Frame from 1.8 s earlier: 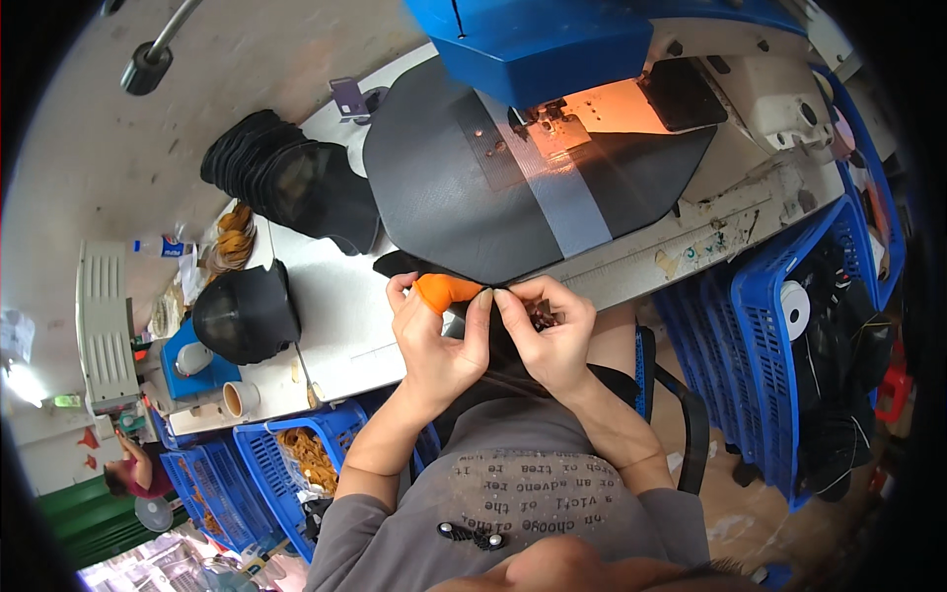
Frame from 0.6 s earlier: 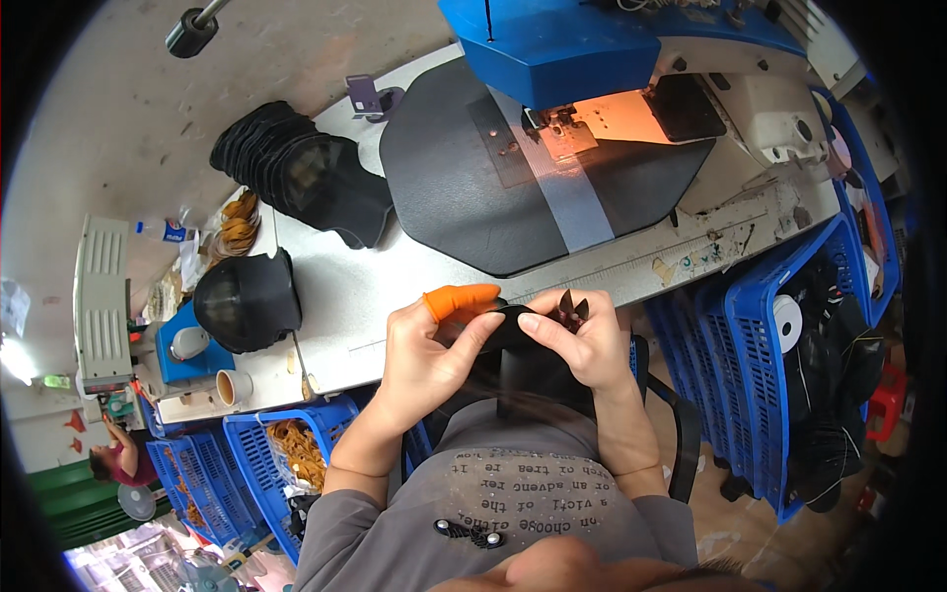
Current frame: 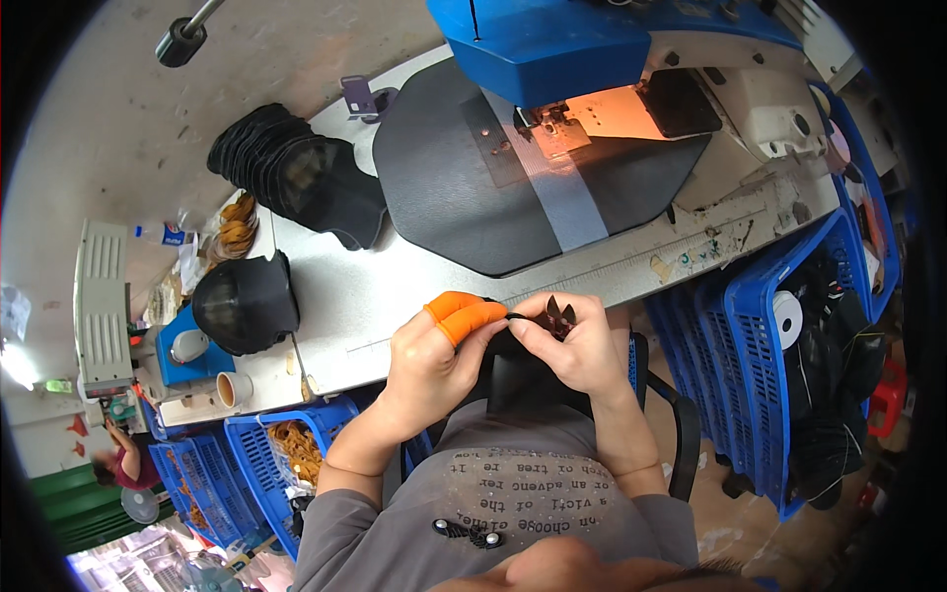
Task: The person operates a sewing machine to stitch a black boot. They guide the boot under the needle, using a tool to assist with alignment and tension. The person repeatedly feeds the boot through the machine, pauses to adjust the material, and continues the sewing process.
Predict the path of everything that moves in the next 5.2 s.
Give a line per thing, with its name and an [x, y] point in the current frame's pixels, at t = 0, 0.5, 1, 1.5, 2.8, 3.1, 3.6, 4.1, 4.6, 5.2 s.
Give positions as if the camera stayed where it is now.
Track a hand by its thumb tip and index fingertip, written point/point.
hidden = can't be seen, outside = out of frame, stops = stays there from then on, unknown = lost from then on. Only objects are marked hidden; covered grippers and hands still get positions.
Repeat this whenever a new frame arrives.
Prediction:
black thread snips: [559, 320] [565, 325] [563, 321] [545, 309] [615, 232] [613, 219] [581, 188] [570, 165] [567, 176] [582, 177]
black boot upper piece: [511, 355] [500, 345] [519, 365] [502, 368] [239, 297] stops
black boot upper piece: [329, 188] [329, 188] [329, 188] [329, 188] [302, 180] [371, 130] [417, 129] [406, 106] [402, 106] [412, 74]
left hand: [493, 323]/[494, 310] [499, 329]/[500, 312] [504, 331]/[493, 319] [491, 362]/[479, 357] [355, 180]/[350, 168] [486, 195]/[485, 169] [519, 203]/[530, 166] [511, 174]/[518, 143] [497, 175]/[509, 146] [496, 157]/[507, 134]
right hand: [513, 323]/[512, 328] [515, 330]/[513, 332] [512, 327]/[511, 334] [493, 324]/[482, 310] [560, 213]/[563, 218] [605, 222]/[573, 176] [580, 194]/[570, 163] [564, 162]/[563, 137] [568, 172]/[554, 138] [588, 179]/[572, 140]

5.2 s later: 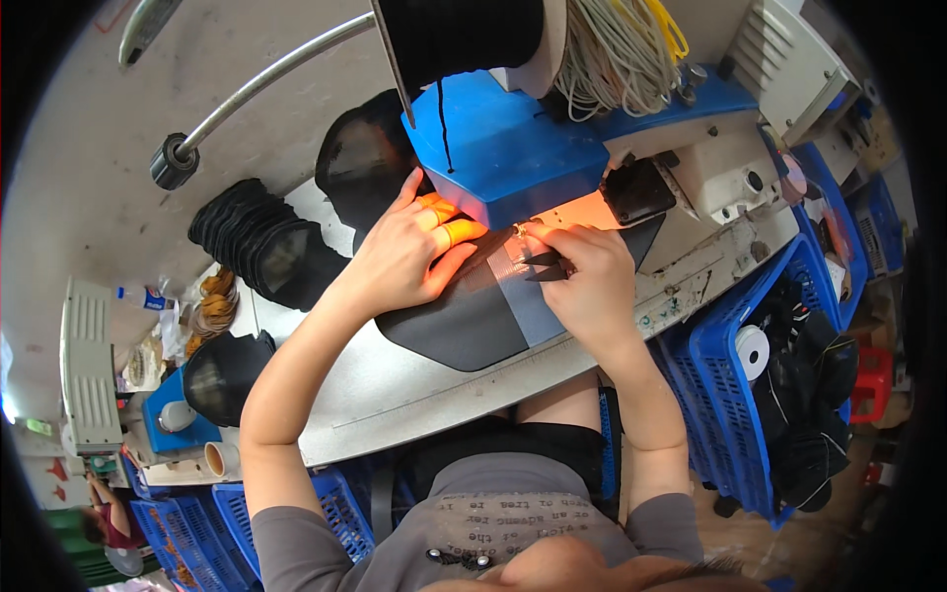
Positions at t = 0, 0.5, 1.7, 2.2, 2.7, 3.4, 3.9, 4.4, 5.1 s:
black thread snips: [545, 266] [564, 286] [559, 284] [558, 284] [555, 284] [520, 251] [530, 237] [543, 245] [541, 246]
black boot upper piece: [388, 185] [385, 194] [398, 240] [365, 264] [387, 303] [378, 296] [388, 319] [222, 319] hidden
left hand: [465, 252]/[475, 229] [457, 251]/[461, 228] [457, 270]/[460, 245] [460, 249]/[459, 223] [470, 250]/[458, 225] [464, 260]/[435, 272] [486, 319]/[465, 274] [258, 371]/[236, 349] [361, 298]/[355, 277]
right hand: [550, 267]/[534, 233] [566, 270]/[554, 247] [563, 275]/[552, 252] [559, 271]/[552, 251] [551, 262]/[549, 249] [551, 275]/[545, 244] [535, 251]/[542, 236] [541, 257]/[549, 228] [537, 256]/[545, 226]

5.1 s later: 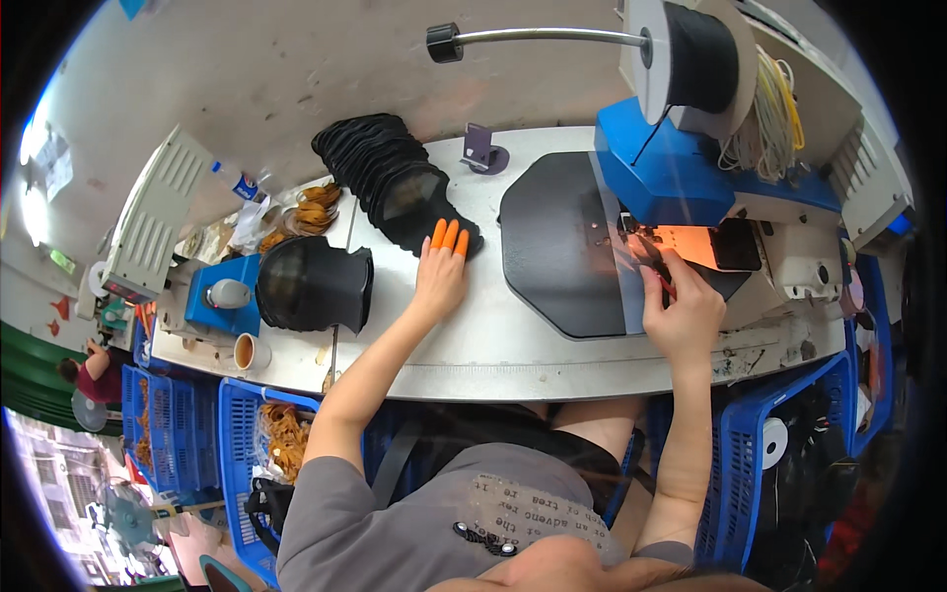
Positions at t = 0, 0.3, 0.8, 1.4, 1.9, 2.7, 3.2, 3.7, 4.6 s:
black thread snips: [654, 263] [657, 273] [673, 292] [640, 265] [639, 269] [673, 295] stops
black boot upper piece: [426, 210] [431, 202] [543, 210] [540, 195] [542, 185] [555, 164] [543, 189] [565, 236] [522, 224]
left hand: [465, 257]/[469, 236] [469, 219]/[463, 214] [604, 295]/[616, 280] [606, 266]/[621, 241] [597, 260]/[614, 238] [590, 245]/[602, 230] [595, 250]/[601, 231] [584, 275]/[609, 256] [583, 244]/[593, 216]
right hand: [649, 270]/[663, 249] [651, 278]/[662, 260] [673, 303]/[667, 273] [637, 268]/[642, 247] [631, 264]/[640, 240] [674, 276]/[675, 266] stops

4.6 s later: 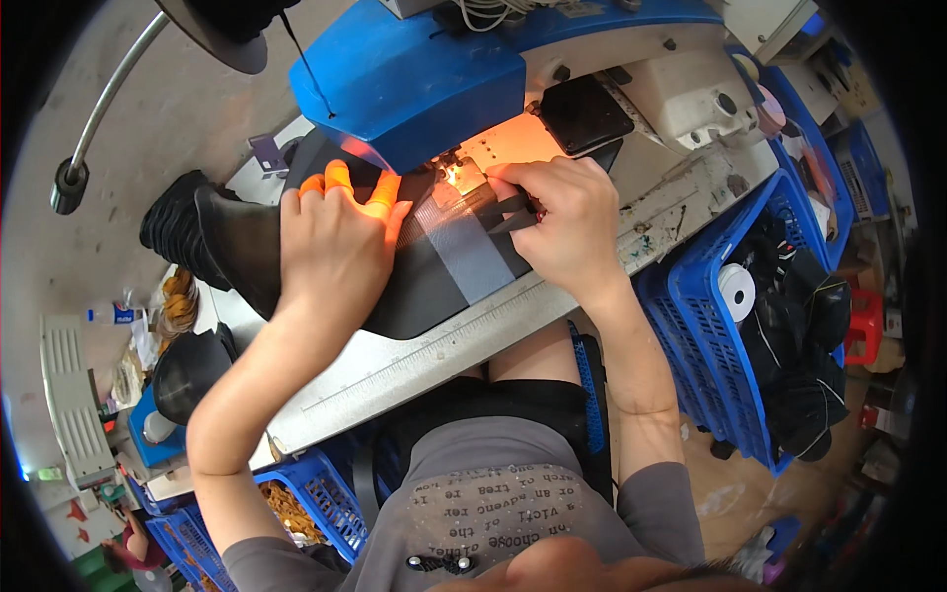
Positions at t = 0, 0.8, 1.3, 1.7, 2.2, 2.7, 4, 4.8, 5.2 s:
black thread snips: [516, 212] [479, 204] [438, 185] [448, 184] [461, 182] [470, 188] stops
black boot upper piece: [296, 244] [293, 264] [288, 282] [285, 275] [251, 325] [188, 384] [227, 340] [239, 336] [239, 336]
left hand: [388, 212]/[384, 174] [393, 204]/[368, 194] [410, 231]/[375, 240] [412, 231]/[382, 248] [394, 347]/[365, 275] [263, 367]/[221, 353] [296, 311]/[259, 297] [321, 287]/[278, 259] [286, 243]/[280, 236]
right hand: [504, 188]/[503, 182] [500, 227]/[489, 190] [448, 202]/[472, 201] [460, 201]/[481, 194] [464, 197]/[472, 173] [467, 196]/[473, 166] [467, 195]/[474, 169] stops

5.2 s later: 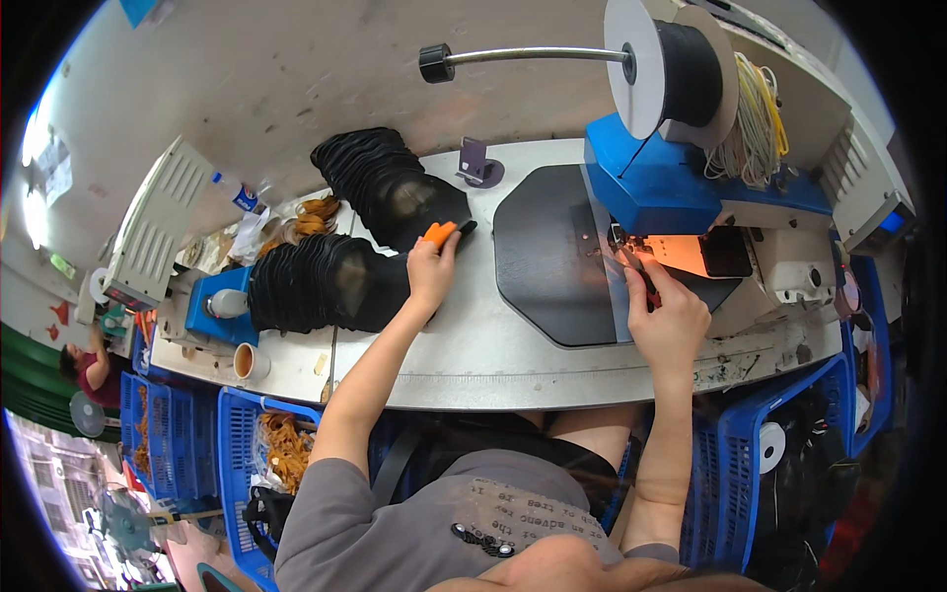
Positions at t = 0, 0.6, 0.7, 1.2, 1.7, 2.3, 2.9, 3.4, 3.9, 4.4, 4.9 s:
black thread snips: [636, 268] [657, 276] [656, 278] [630, 282] [632, 276] [638, 281] [651, 310] [644, 304] [646, 307] [646, 305] [648, 298]
black boot upper piece: [422, 210] [557, 218] [556, 220] [556, 205] [567, 177] [571, 165] [575, 181] [591, 250] [585, 227] [551, 241] [550, 242]
left hand: [453, 235]/[447, 227] [593, 302]/[600, 278] [588, 302]/[604, 275] [590, 284]/[601, 255] [584, 274]/[599, 247] [581, 262]/[598, 241] [573, 251]/[585, 236] [572, 279]/[590, 255] [574, 269]/[593, 239] [579, 259]/[578, 233] [586, 246]/[576, 222]
right hand: [631, 270]/[642, 258] [667, 286]/[664, 264] [666, 292]/[661, 267] [633, 285]/[634, 258] [627, 271]/[629, 250] [632, 271]/[636, 253] [657, 307]/[652, 276] [655, 310]/[650, 274] [649, 295]/[650, 277] [647, 288]/[650, 274] [650, 306]/[653, 277]

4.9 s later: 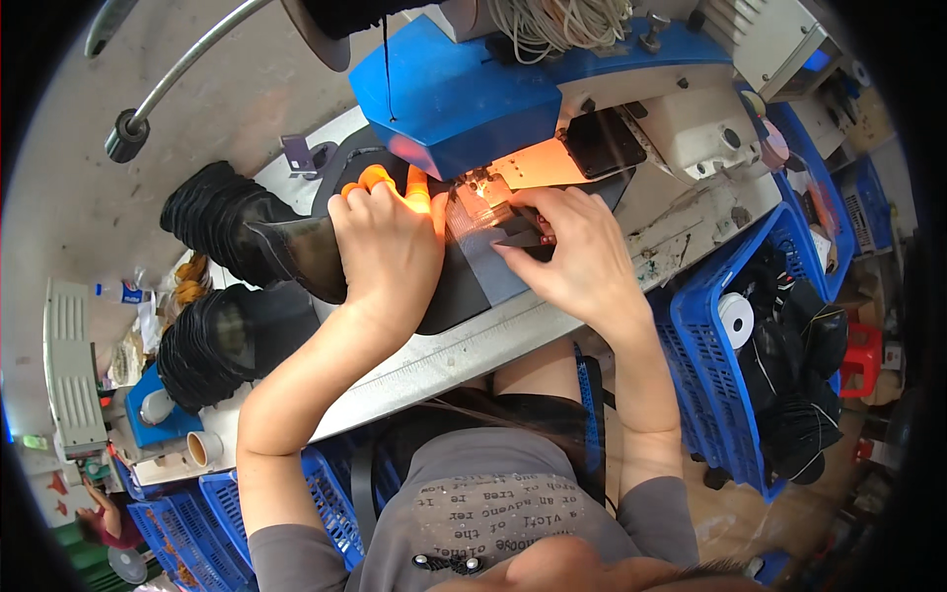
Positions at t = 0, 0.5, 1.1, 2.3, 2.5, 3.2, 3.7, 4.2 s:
black thread snips: [524, 232] [478, 201] [505, 209] [528, 214] [518, 231] [497, 215] [538, 241] [537, 238]
black boot upper piece: [352, 237] [342, 259] [255, 328] stops
black boot upper piece: [263, 229] [263, 229] [263, 229] [320, 215] [339, 221] [343, 183] [341, 188] [369, 246]
left hand: [433, 200]/[411, 178] [429, 234]/[401, 219] [324, 337]/[317, 301] [437, 248]/[424, 221] [454, 267]/[453, 225] [441, 233]/[444, 192] [418, 229]/[426, 195] [447, 231]/[439, 214]
right hand: [531, 241]/[521, 207] [491, 220]/[501, 199] [497, 220]/[500, 185] [532, 221]/[522, 201] [522, 236]/[511, 209] [496, 217]/[492, 185] [543, 235]/[525, 207] [538, 231]/[523, 207]

